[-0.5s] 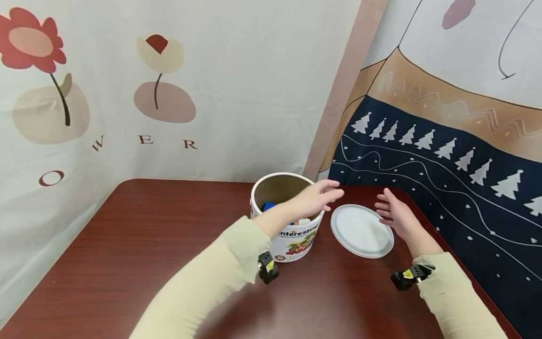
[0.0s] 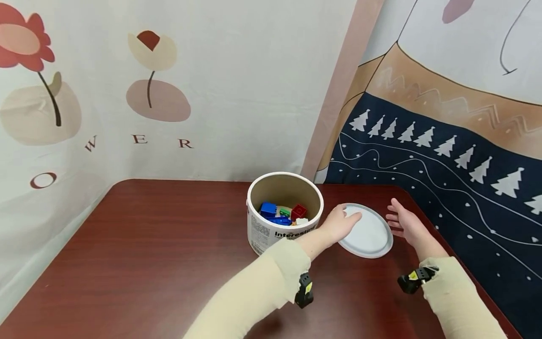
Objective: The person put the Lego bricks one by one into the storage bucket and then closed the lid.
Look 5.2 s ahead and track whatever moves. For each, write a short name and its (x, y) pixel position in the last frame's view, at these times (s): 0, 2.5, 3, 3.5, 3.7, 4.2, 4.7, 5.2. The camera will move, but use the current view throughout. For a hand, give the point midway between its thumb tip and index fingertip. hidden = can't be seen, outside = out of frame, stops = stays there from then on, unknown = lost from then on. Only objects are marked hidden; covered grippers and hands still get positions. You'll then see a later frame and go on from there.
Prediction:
round white bucket lid: (364, 231) (382, 209) (370, 198) (343, 192) (333, 190) (306, 183) (292, 179) (299, 166)
left hand: (346, 210) (345, 203) (329, 189) (298, 181) (288, 179) (258, 173) (248, 170) (250, 167)

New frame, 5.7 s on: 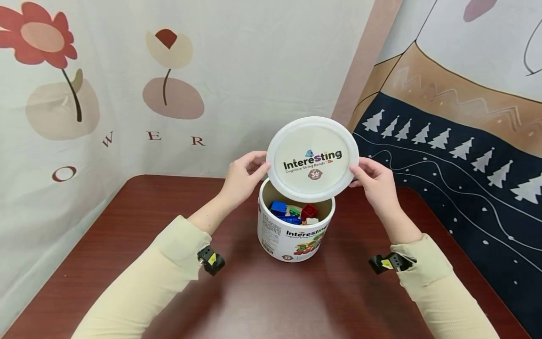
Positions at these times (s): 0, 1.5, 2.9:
round white bucket lid: (313, 159) (300, 190) hidden
left hand: (263, 160) (258, 179) unknown
right hand: (343, 162) (329, 186) unknown

